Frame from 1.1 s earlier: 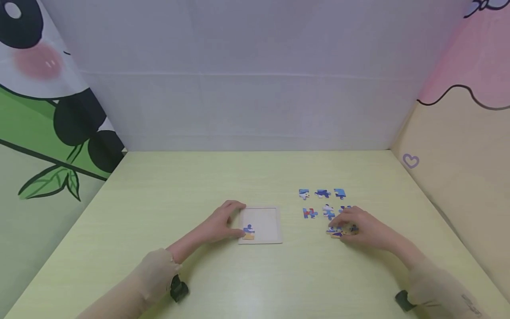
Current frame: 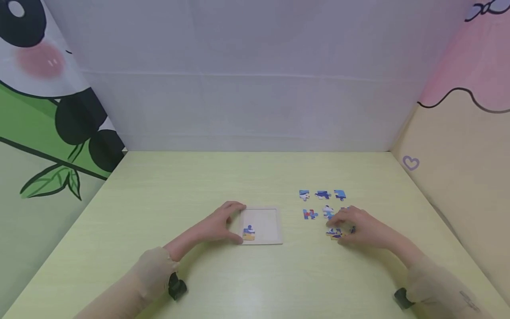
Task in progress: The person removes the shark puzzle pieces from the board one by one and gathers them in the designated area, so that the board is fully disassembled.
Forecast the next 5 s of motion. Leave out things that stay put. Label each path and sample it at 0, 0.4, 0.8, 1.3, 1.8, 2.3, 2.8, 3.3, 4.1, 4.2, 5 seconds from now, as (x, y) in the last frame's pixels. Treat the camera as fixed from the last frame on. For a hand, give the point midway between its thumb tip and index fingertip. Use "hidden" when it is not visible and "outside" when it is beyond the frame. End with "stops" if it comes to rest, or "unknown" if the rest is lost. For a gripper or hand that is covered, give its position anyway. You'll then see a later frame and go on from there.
blue and orange shark puzzle corner piece: (249, 234) (249, 234) (249, 234) (249, 234) (249, 234) (249, 234) (251, 233) (271, 228) (302, 229) (304, 229) (315, 234)
right hand: (325, 232) (300, 219) (269, 220) (245, 230) (244, 232) (243, 232) (246, 231) (265, 226) (296, 228) (298, 229) (308, 233)

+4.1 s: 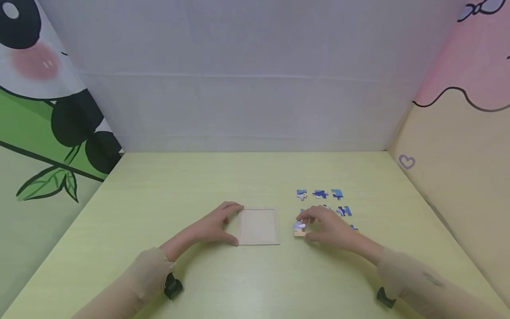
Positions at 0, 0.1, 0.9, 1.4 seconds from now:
blue and orange shark puzzle corner piece: (300, 229) (302, 229) (312, 233) (312, 233)
right hand: (294, 228) (296, 228) (306, 232) (306, 232)

